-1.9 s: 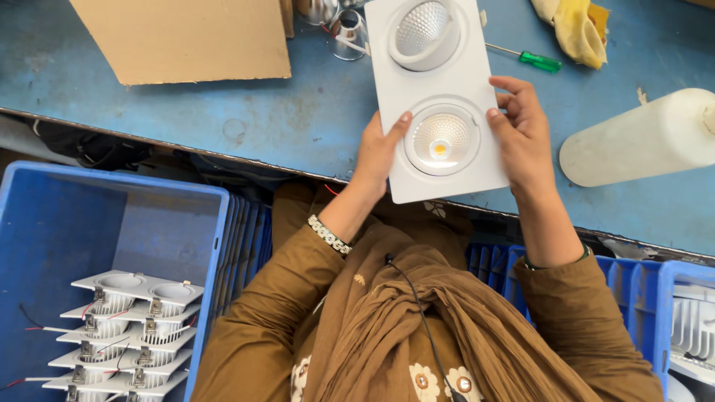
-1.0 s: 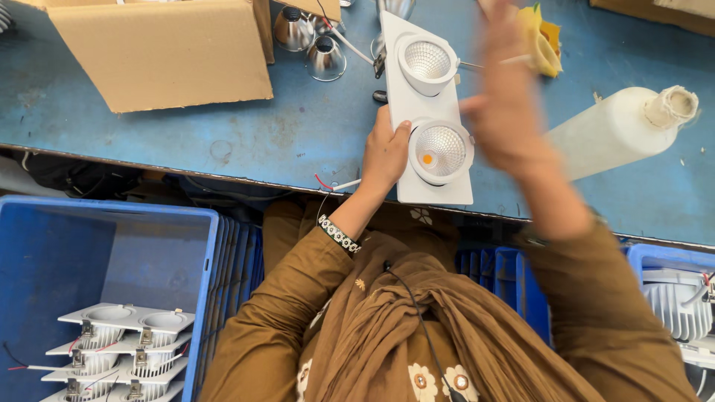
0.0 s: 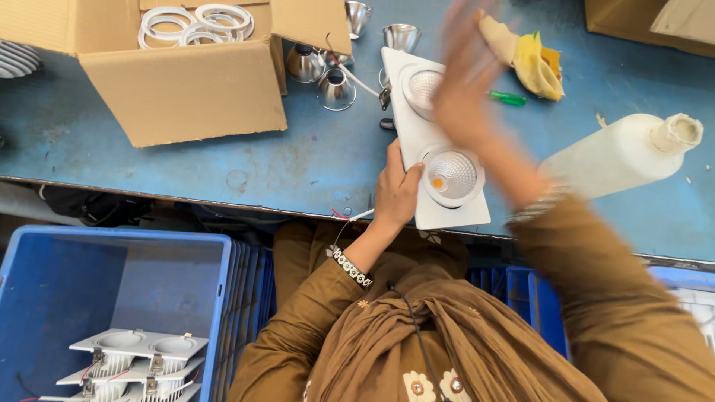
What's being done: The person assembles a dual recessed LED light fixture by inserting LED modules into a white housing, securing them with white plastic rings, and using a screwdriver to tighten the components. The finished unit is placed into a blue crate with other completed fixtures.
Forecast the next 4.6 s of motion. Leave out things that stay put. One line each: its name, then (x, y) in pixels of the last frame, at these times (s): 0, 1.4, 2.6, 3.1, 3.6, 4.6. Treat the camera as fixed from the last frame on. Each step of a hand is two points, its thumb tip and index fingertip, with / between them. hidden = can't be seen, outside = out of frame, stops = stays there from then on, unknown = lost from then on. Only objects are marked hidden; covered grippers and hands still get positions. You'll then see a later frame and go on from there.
white dual LED light fixture: (433, 136) (436, 145) (425, 152) (418, 156) stops
white plastic retaining ring: (451, 175) (453, 182) (438, 195) stops
left hand: (416, 165)/(405, 139) (423, 169)/(407, 145) (457, 188)/(483, 119) (450, 198)/(481, 151) (441, 201)/(480, 155) (458, 190)/(443, 172)
right hand: (413, 110)/(433, 53) (430, 217)/(433, 181) (428, 234)/(434, 209) (426, 235)/(433, 208) (434, 241)/(439, 216) (433, 235)/(432, 211)

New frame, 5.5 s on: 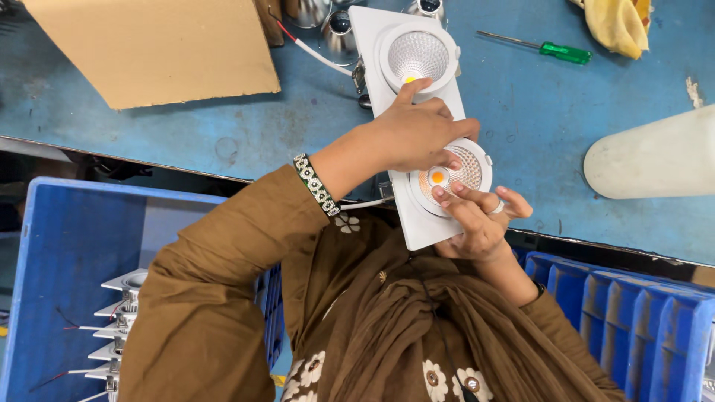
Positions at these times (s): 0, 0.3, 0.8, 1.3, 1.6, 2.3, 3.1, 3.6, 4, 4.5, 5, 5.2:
white dual LED light fixture: (422, 127) (426, 123) (436, 109) (433, 110) (435, 107) (429, 105) (436, 112) (432, 116) (430, 116) (429, 113) (437, 106) (434, 103)
white plastic retaining ring: (454, 174) (454, 166) (459, 152) (459, 158) (461, 154) (449, 151) (458, 161) (458, 164) (456, 165) (459, 159) (461, 153) (459, 148)
left hand: (456, 168)/(472, 141) (449, 170)/(483, 126) (437, 147)/(407, 86) (440, 158)/(416, 104) (450, 158)/(418, 102) (435, 144)/(415, 114) (474, 153)/(452, 127) (471, 155)/(456, 128) (456, 157)/(459, 131) (458, 96)/(453, 101) (446, 97)/(436, 113) (442, 96)/(433, 112)
right hand: (435, 224)/(450, 202) (434, 230)/(451, 190) (472, 139)/(469, 119) (465, 139)/(471, 126) (462, 128)/(468, 121) (452, 149)/(460, 113) (436, 202)/(437, 183) (426, 199)/(436, 183) (427, 214)/(444, 199) (433, 197)/(458, 180) (436, 209)/(457, 178) (546, 285)/(503, 222)

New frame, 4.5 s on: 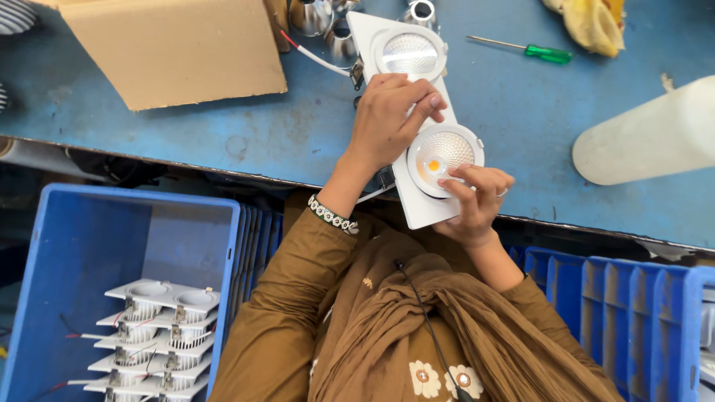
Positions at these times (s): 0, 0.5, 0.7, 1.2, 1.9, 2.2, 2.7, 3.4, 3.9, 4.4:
white dual LED light fixture: (416, 117) (422, 110) (420, 107) (429, 118) (423, 124) (411, 119) (393, 116) (432, 122) (448, 121) (452, 119)
white plastic retaining ring: (445, 161) (446, 156) (445, 150) (445, 158) (446, 152) (443, 154) (423, 156) (455, 150) (463, 154) (463, 156)
left hand: (442, 100)/(438, 105) (431, 102)/(422, 117) (427, 101)/(419, 116) (429, 106)/(412, 127) (425, 104)/(421, 109) (427, 105)/(417, 109) (414, 111)/(409, 110) (434, 102)/(430, 108) (447, 105)/(433, 126) (452, 106)/(435, 127)
right hand: (421, 199)/(445, 182) (425, 210)/(443, 179) (525, 278)/(485, 219) outside (399, 324)/(378, 354) (371, 200)/(373, 195) (362, 180)/(365, 171) (471, 225)/(484, 214) (475, 220)/(488, 226) (458, 210)/(470, 205)

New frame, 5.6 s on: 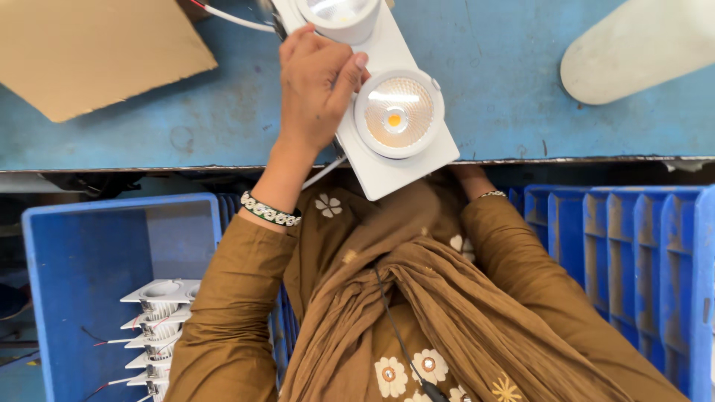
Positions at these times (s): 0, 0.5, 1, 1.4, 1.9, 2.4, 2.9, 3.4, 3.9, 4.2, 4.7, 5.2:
white dual LED light fixture: (369, 61) (357, 65) (334, 76) (333, 84) (318, 80) (325, 82) (329, 80) (331, 73) (330, 69) (327, 75) (327, 68) (333, 73)
green-handled screwdriver: outside outside outside outside outside (467, 156) (484, 181) (478, 185) (455, 169) (442, 162) (456, 163) (467, 178)
white plastic retaining ring: (399, 113) (392, 120) (375, 124) (376, 128) (367, 121) (374, 122) (378, 123) (379, 123) (376, 118) (376, 122) (380, 118) (383, 124)
left hand: (364, 56)/(359, 84) (356, 66)/(352, 90) (330, 66)/(338, 86) (368, 95)/(359, 66) (392, 161)/(376, 75) (388, 168)/(386, 79) (394, 170)/(391, 82) (398, 167)/(395, 78) (394, 172)/(402, 76) (390, 174)/(401, 81) (391, 177)/(405, 76) (380, 194)/(410, 79)
right hand: (428, 136)/(430, 120) (387, 127)/(386, 112) (411, 197)/(412, 187) (408, 171)/(429, 100) outside (486, 164)/(477, 146) (508, 194)/(495, 176) (485, 192)/(489, 175) (462, 179)/(457, 167) (445, 174)/(439, 162) (478, 188)/(461, 157) (489, 200)/(479, 174)

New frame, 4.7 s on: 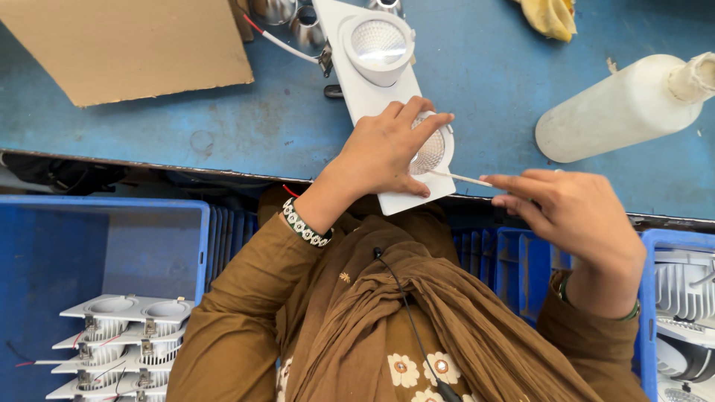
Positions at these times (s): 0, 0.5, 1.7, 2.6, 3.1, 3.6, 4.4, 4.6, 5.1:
green-handled screwdriver: (487, 184) (488, 201) (463, 205) (459, 201) (454, 209) (447, 207) (452, 209) (458, 210) (430, 208)
left hand: (422, 197)/(450, 114) (412, 210)/(454, 118) (413, 207)/(451, 119) (415, 208)/(451, 118) (418, 210)/(450, 118) (441, 134)/(445, 110) (444, 178)/(443, 113) (442, 141)/(440, 109) (442, 143)/(443, 113)
right hand: (501, 208)/(488, 183) (505, 222)/(496, 201) (476, 222)/(469, 207) (472, 211)/(461, 198) (462, 220)/(456, 207) (461, 213)/(456, 201) (456, 217)/(451, 204) (455, 217)/(455, 206) (425, 204)/(436, 197)

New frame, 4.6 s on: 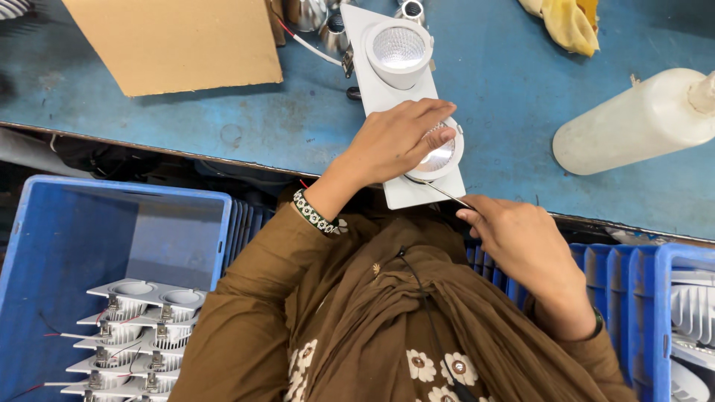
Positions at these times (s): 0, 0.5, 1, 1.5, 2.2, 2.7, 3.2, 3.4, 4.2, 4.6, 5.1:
white dual LED light fixture: (404, 105) (407, 108) (410, 107) (410, 110) (410, 108) (410, 110) (415, 107) stops
green-handled screwdriver: (464, 204) (436, 204) (484, 222) (496, 200) (480, 186) (503, 205) (494, 208) (495, 209) (469, 194) (465, 195) (500, 143)
white plastic retaining ring: (432, 146) (433, 149) (438, 149) (438, 149) (436, 147) (437, 148) (439, 148) (440, 148) (438, 145) (439, 148) (447, 124)
left hand: (452, 138)/(452, 109) (452, 140)/(455, 113) (458, 153)/(461, 117) (453, 183)/(458, 112) (437, 185)/(456, 111) (438, 183)/(458, 114) (441, 184)/(461, 116) (441, 182)/(463, 114) (439, 181)/(462, 112) (441, 182)/(463, 113) (454, 160)/(460, 94)
right hand: (462, 215)/(462, 204) (433, 202)/(444, 196) (486, 235)/(486, 224) (492, 217)/(497, 199) (476, 198)/(476, 178) (511, 222)/(509, 201) (495, 230)/(501, 207) (497, 227)/(500, 203) (480, 210)/(473, 189) (470, 209)/(465, 187) (502, 157)/(511, 138)

